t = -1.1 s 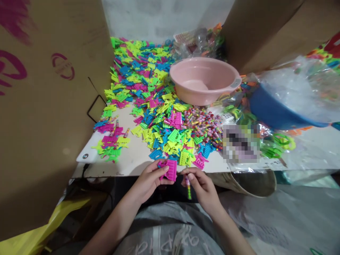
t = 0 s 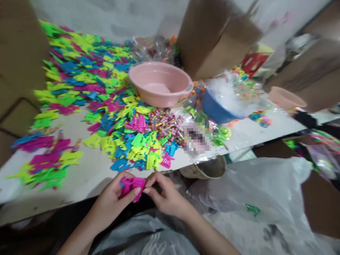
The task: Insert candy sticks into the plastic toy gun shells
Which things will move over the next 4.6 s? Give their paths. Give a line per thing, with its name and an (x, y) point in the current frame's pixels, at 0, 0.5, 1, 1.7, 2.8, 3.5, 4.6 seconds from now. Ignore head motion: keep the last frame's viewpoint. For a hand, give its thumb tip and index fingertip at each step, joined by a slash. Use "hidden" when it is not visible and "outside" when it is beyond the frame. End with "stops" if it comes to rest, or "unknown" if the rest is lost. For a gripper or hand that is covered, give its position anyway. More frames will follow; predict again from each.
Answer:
pink toy gun shell: (134, 187) (132, 183) (142, 177) (146, 181) (139, 190) (137, 192) (130, 203)
wrapped candy stick: (149, 184) (146, 185) (159, 181) (161, 183) (156, 189) (154, 187) (148, 199)
left hand: (143, 186)/(135, 184) (139, 177)/(135, 175) (151, 177)/(142, 172) (155, 180)/(145, 176) (145, 189)/(139, 188) (141, 192)/(135, 195) (137, 203)/(126, 207)
right hand: (145, 190)/(150, 191) (147, 188)/(150, 190) (153, 184)/(154, 181) (156, 185)/(160, 186) (153, 192)/(158, 191) (153, 191)/(154, 196) (143, 204)/(143, 210)

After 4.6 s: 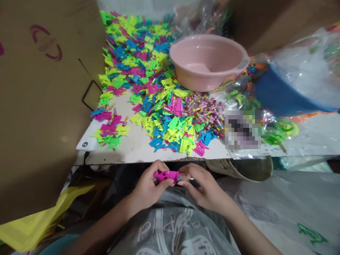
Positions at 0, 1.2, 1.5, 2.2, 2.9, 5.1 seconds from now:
yellow toy gun shell: (137, 120) (136, 116) (138, 131) (179, 160) (169, 160) (95, 120)
wrapped candy stick: hidden hidden hidden (217, 134) (188, 163) (92, 111)
left hand: (174, 178)/(164, 179) (137, 118)/(136, 113) (140, 131)/(136, 124) (182, 163)/(178, 154) (177, 158)/(168, 154) (155, 143)/(152, 136)
right hand: (180, 181)/(180, 186) (198, 149)/(201, 142) (204, 143)/(205, 136) (212, 130)/(211, 128) (185, 165)/(186, 165) (216, 138)/(211, 136)

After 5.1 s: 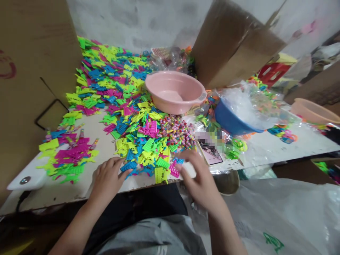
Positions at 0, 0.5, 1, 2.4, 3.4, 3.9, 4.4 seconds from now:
blue toy gun shell: (129, 167) (125, 171) (136, 180) (139, 192) (42, 144) (28, 161) (28, 161)
wrapped candy stick: hidden (197, 144) (173, 167) (155, 193) (48, 138) hidden hidden
left hand: (128, 168)/(125, 160) (130, 172)/(122, 170) (138, 176)/(137, 175) (148, 190)/(144, 186) (52, 146)/(56, 134) (133, 158)/(131, 149) (132, 161)/(134, 147)
right hand: (186, 160)/(181, 157) (197, 148)/(197, 147) (177, 167)/(174, 166) (156, 197)/(155, 197) (183, 148)/(183, 142) (180, 144)/(177, 142) (178, 152)/(181, 152)

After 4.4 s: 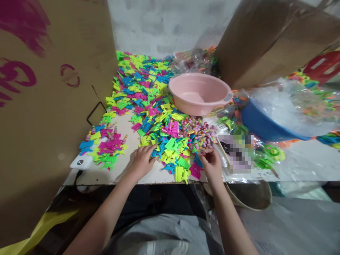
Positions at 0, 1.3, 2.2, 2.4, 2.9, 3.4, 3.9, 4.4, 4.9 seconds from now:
blue toy gun shell: (153, 152) (163, 173) (164, 180) (164, 181) (168, 189) (135, 162) (107, 147) (111, 145) (111, 145)
wrapped candy stick: (202, 152) (182, 178) (178, 186) (178, 188) (182, 193) (149, 160) hidden hidden hidden
wrapped candy stick: hidden hidden hidden hidden hidden hidden hidden (200, 159) (180, 175)
left hand: (155, 157)/(157, 145) (167, 174)/(164, 164) (169, 181)/(161, 176) (168, 182)/(161, 177) (169, 191)/(164, 191) (140, 162)/(135, 160) (109, 149)/(113, 143) (147, 152)/(146, 142) (142, 163)/(140, 155)
right hand: (200, 153)/(202, 153) (180, 180)/(175, 166) (176, 190)/(177, 190) (178, 194)/(179, 194) (180, 195)/(182, 202) (187, 174)/(186, 164) (196, 154)/(200, 158) (197, 161)/(200, 161) (181, 177)/(181, 178)

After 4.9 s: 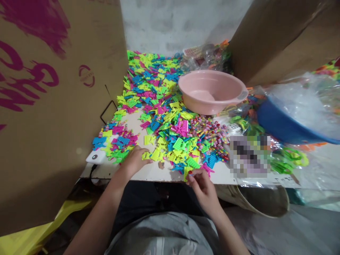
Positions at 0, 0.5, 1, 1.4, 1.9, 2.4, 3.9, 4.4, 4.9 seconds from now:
yellow toy gun shell: (147, 155) (149, 162) (150, 162) (152, 161) (179, 179) (181, 187) (117, 134) (110, 134) (110, 134)
wrapped candy stick: (190, 175) (182, 176) (164, 182) (219, 198) (235, 196) (195, 192) hidden hidden hidden
small wrapper scrap: (161, 165) (161, 165) (160, 174) (209, 198) hidden hidden hidden hidden hidden
left hand: (151, 160)/(149, 152) (152, 160)/(152, 158) (144, 169)/(159, 160) (152, 166)/(155, 159) (184, 181)/(179, 173) (189, 191)/(184, 182) (120, 138)/(122, 126) (146, 151)/(147, 144) (165, 157)/(165, 150)
right hand: (191, 177)/(191, 177) (176, 180)/(175, 173) (164, 182)/(161, 175) (211, 194)/(213, 202) (228, 194)/(228, 195) (196, 195)/(192, 189) (237, 155)/(253, 149) (233, 156)/(241, 149) (222, 156)/(226, 156)

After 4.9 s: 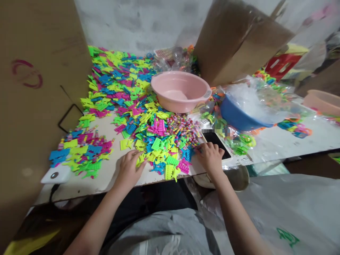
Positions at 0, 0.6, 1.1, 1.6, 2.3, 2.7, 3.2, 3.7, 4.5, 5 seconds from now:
yellow toy gun shell: (140, 159) (152, 156) (140, 152) (157, 171) (159, 177) (161, 177) (163, 179) (163, 190) hidden hidden
wrapped candy stick: hidden hidden (204, 149) (193, 159) (172, 187) (176, 181) (178, 181) (179, 186) hidden hidden
left hand: (144, 160)/(144, 153) (156, 159)/(154, 151) (139, 149)/(141, 145) (159, 173)/(155, 169) (163, 174)/(157, 169) (167, 179)/(158, 173) (167, 181)/(166, 174) (166, 189)/(166, 189) unknown
right hand: (197, 149)/(201, 148) (197, 149)/(200, 149) (202, 148)/(202, 150) (197, 161)/(193, 159) (176, 189)/(170, 184) (177, 184)/(174, 180) (180, 184)/(178, 183) (179, 186)/(177, 189) (196, 211)/(192, 214) outside

